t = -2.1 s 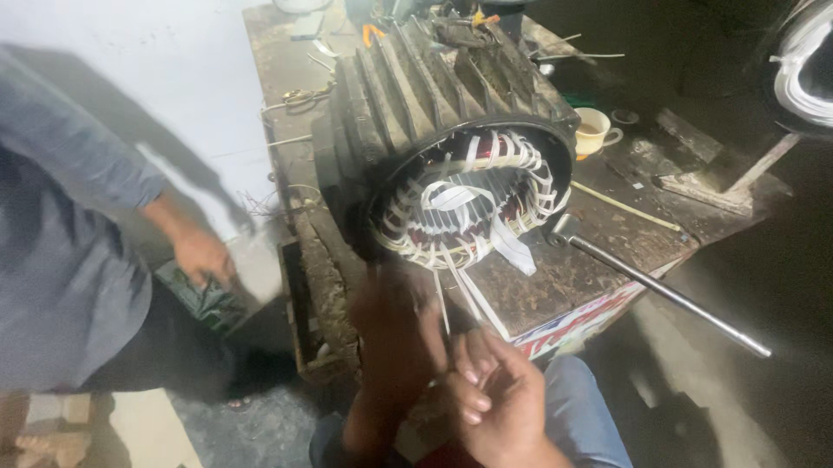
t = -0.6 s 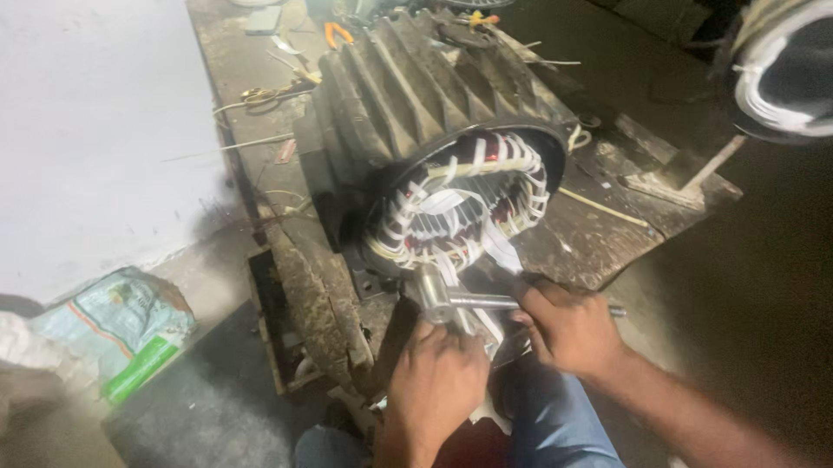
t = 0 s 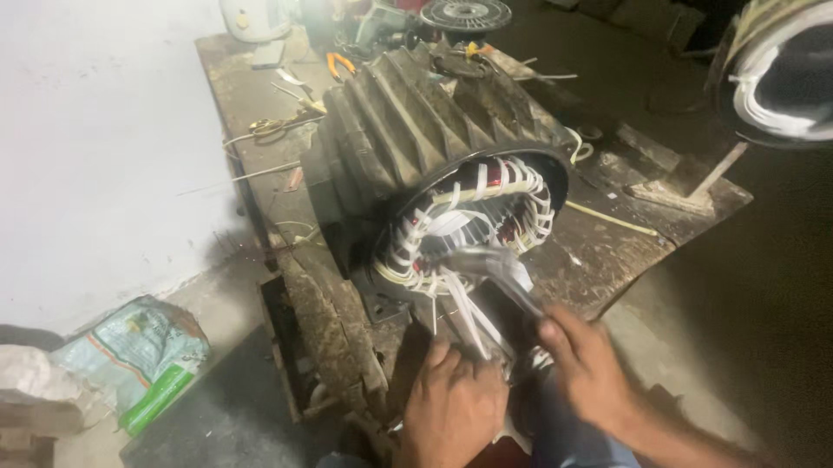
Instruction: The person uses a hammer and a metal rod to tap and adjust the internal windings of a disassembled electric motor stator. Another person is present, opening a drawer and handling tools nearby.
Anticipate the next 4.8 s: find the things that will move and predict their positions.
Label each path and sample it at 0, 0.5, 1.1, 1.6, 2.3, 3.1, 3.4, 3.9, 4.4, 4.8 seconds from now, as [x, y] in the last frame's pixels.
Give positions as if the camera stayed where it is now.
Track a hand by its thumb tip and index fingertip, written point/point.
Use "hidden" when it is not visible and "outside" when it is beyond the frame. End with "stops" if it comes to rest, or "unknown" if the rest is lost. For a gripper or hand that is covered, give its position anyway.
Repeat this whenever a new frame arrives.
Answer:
steel-handled hammer: [523, 302] [509, 298] [515, 314] [519, 285] [509, 295] [551, 324] [559, 348] [628, 279] [628, 253] [636, 257]
white binding tape: [474, 319] [467, 313] [476, 326] [467, 312] [467, 321] [464, 322] [460, 320] [455, 329] [466, 326] [468, 332]
left hand: [496, 370]/[482, 374] [497, 355]/[482, 363] [494, 373]/[480, 377] [494, 373]/[477, 382] [492, 370]/[478, 374] [492, 375]/[481, 374] [487, 386]/[477, 378] [477, 370]/[464, 381] [482, 357]/[472, 362] [481, 353]/[471, 352]
right hand: [537, 314]/[533, 326] [528, 307]/[524, 295] [535, 334]/[532, 315] [528, 312]/[517, 304] [516, 302]/[497, 310] [557, 336]/[549, 316] [576, 346]/[573, 332] [623, 290]/[626, 275] [608, 256]/[608, 244] [450, 283]/[425, 271]

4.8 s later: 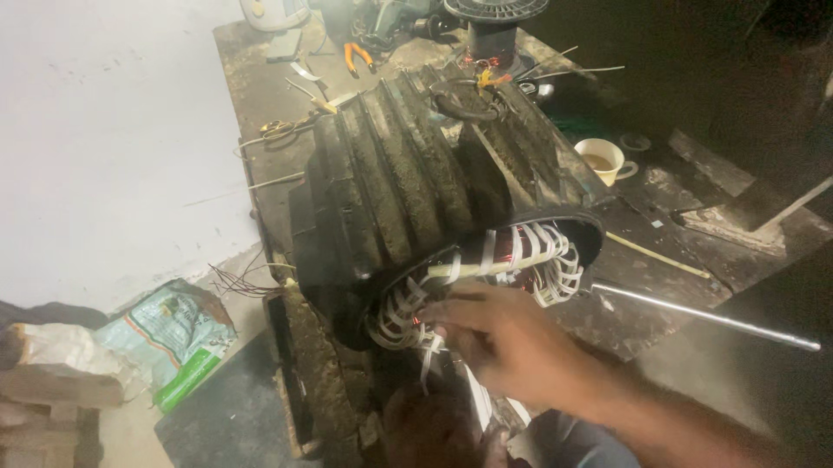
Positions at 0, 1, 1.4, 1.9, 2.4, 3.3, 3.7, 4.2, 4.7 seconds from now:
steel-handled hammer: [690, 311] [690, 311] [690, 311] [690, 311] [690, 311] [585, 455] [544, 389] [533, 384] [546, 340]
white binding tape: [479, 394] [480, 411] [504, 414] [476, 369] [494, 375] [490, 370] [496, 379] [497, 387] [492, 372]
left hand: [494, 412]/[484, 408] [425, 378]/[415, 362] [479, 368]/[476, 345] [443, 407]/[442, 383] [501, 446]/[485, 422] [528, 442]/[518, 420] [520, 442]/[502, 407] [518, 445]/[504, 418] [515, 443]/[495, 430]
right hand: [459, 341]/[432, 325] [483, 361]/[477, 342] [495, 396]/[488, 378] [468, 394]/[484, 369] [533, 412]/[504, 420] [586, 458]/[586, 428] [526, 400]/[511, 368] [532, 401]/[521, 365] [542, 346]/[531, 321]

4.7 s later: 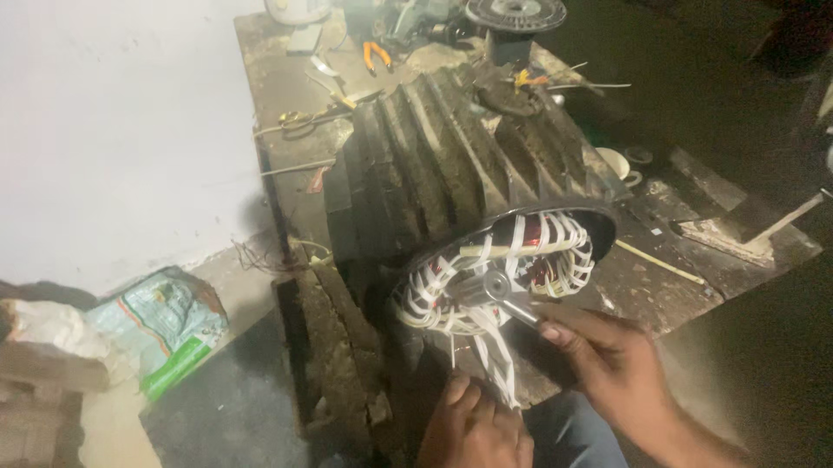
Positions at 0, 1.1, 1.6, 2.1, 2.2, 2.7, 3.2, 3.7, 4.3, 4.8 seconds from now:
steel-handled hammer: [553, 330] [682, 338] [674, 337] stops
white binding tape: [497, 364] [503, 327] [511, 338] [508, 351] [495, 341] [505, 282] [505, 281] [509, 280] [489, 306] [499, 308]
left hand: [518, 431]/[498, 419] [590, 359]/[573, 376] [578, 367]/[568, 386] [562, 371]/[536, 360] [516, 365]/[489, 343] [462, 341]/[367, 298] [456, 344]/[341, 295] [455, 341]/[346, 301] [457, 339]/[346, 289] [465, 342]/[353, 289]
right hand: [548, 338]/[537, 315] [645, 328]/[636, 308] [535, 386]/[522, 354] [521, 359]/[496, 358] [520, 343]/[497, 349] [535, 302]/[512, 319] [535, 304]/[516, 319] [525, 302]/[502, 312] [503, 358]/[503, 345] [497, 346]/[500, 342]

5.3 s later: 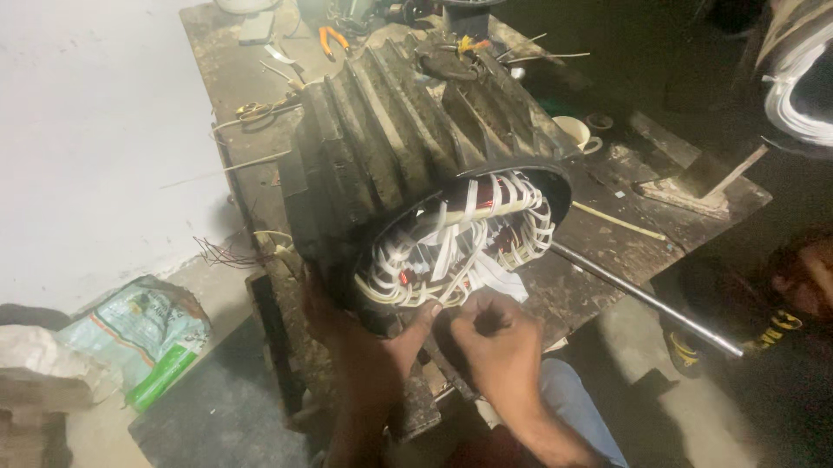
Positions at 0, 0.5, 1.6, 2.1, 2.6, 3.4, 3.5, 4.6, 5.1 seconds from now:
steel-handled hammer: [634, 290] [634, 290] [634, 290] [644, 298] [597, 377] [532, 344] [531, 345] [518, 360] [529, 379]
white binding tape: [456, 286] [470, 321] [497, 362] [531, 331] [483, 338] [504, 357] [491, 372] [502, 316] [506, 333]
left hand: [430, 312]/[310, 272] [431, 312]/[310, 270] [442, 307]/[355, 301] [518, 398]/[503, 395] [519, 399]/[507, 398] [528, 421]/[506, 438] [519, 421]/[503, 436] [534, 418]/[512, 412] [530, 427]/[518, 420]
right hand: [467, 319]/[469, 320] [489, 351]/[479, 350] [558, 455]/outside [620, 328]/[634, 300] [611, 390]/[603, 361] [574, 373]/[546, 336] [565, 365]/[546, 331] [565, 397]/[525, 354] [561, 387]/[529, 356]

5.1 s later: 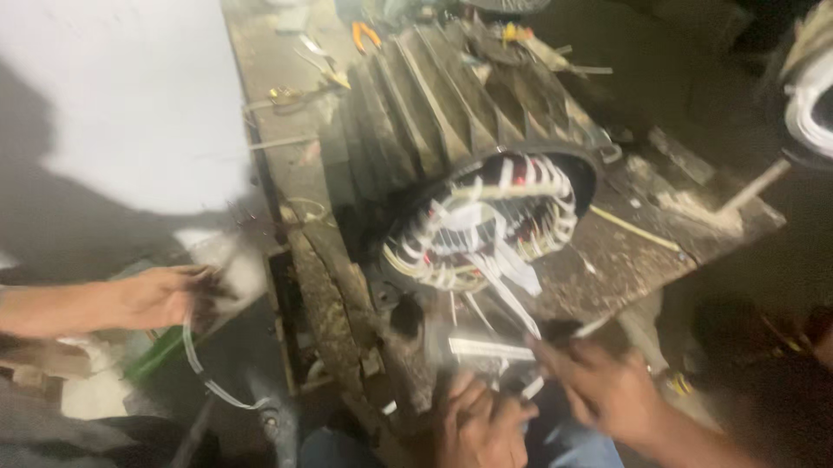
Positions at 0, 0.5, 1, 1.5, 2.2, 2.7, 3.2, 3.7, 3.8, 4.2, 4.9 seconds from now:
steel-handled hammer: [534, 354] [556, 335] [533, 299] [539, 334] [537, 321] [656, 276] [646, 269] stops
white binding tape: [514, 309] [507, 355] [491, 325] [509, 299] [511, 294] [581, 334] [558, 303] [485, 279] [492, 271] [500, 328] [511, 410]
left hand: [528, 401]/[517, 394] [527, 408]/[505, 413] [522, 403]/[504, 404] [524, 390]/[509, 397] [518, 393]/[497, 408] [562, 351]/[561, 376] [610, 356]/[612, 349] [448, 299]/[452, 272] [452, 294]/[459, 263] [451, 272]/[464, 262] [455, 269]/[467, 259]
right hand: [562, 368]/[535, 332] [566, 339]/[555, 312] [557, 316]/[537, 318] [559, 361]/[542, 336] [572, 349]/[560, 329] [653, 281]/[655, 259] [535, 342]/[520, 339] [518, 237]/[495, 236] [531, 243]/[509, 235] [493, 347]/[498, 306] [537, 457]/[532, 441]

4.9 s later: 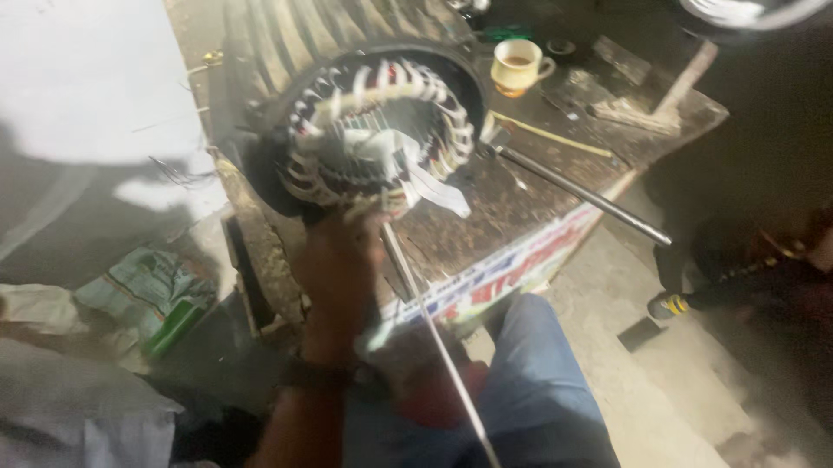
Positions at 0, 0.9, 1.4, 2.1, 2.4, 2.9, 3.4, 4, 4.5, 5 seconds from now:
steel-handled hammer: [573, 190] [573, 190] [573, 190] [586, 248] [493, 295] [483, 282] [492, 279] [504, 250] [507, 238] [504, 247]
white binding tape: [436, 338] [439, 332] [417, 316] [428, 273] [417, 271] [430, 277] [427, 272] [422, 269] [425, 268] [429, 283]
left hand: [363, 212]/[373, 201] [468, 368]/[435, 359] [448, 342]/[424, 356] [474, 297]/[459, 303] [455, 273]/[443, 269] [474, 287]/[466, 291] [480, 283]/[469, 293] [481, 287]/[470, 299] stops
right hand: [475, 382]/[470, 368] [542, 338]/[534, 336] [597, 308]/[584, 313] [574, 252]/[572, 236] [517, 284]/[491, 267] [495, 260]/[470, 252] [508, 257]/[489, 244] [521, 261]/[506, 246] [514, 251]/[502, 248] [510, 239]/[499, 235]

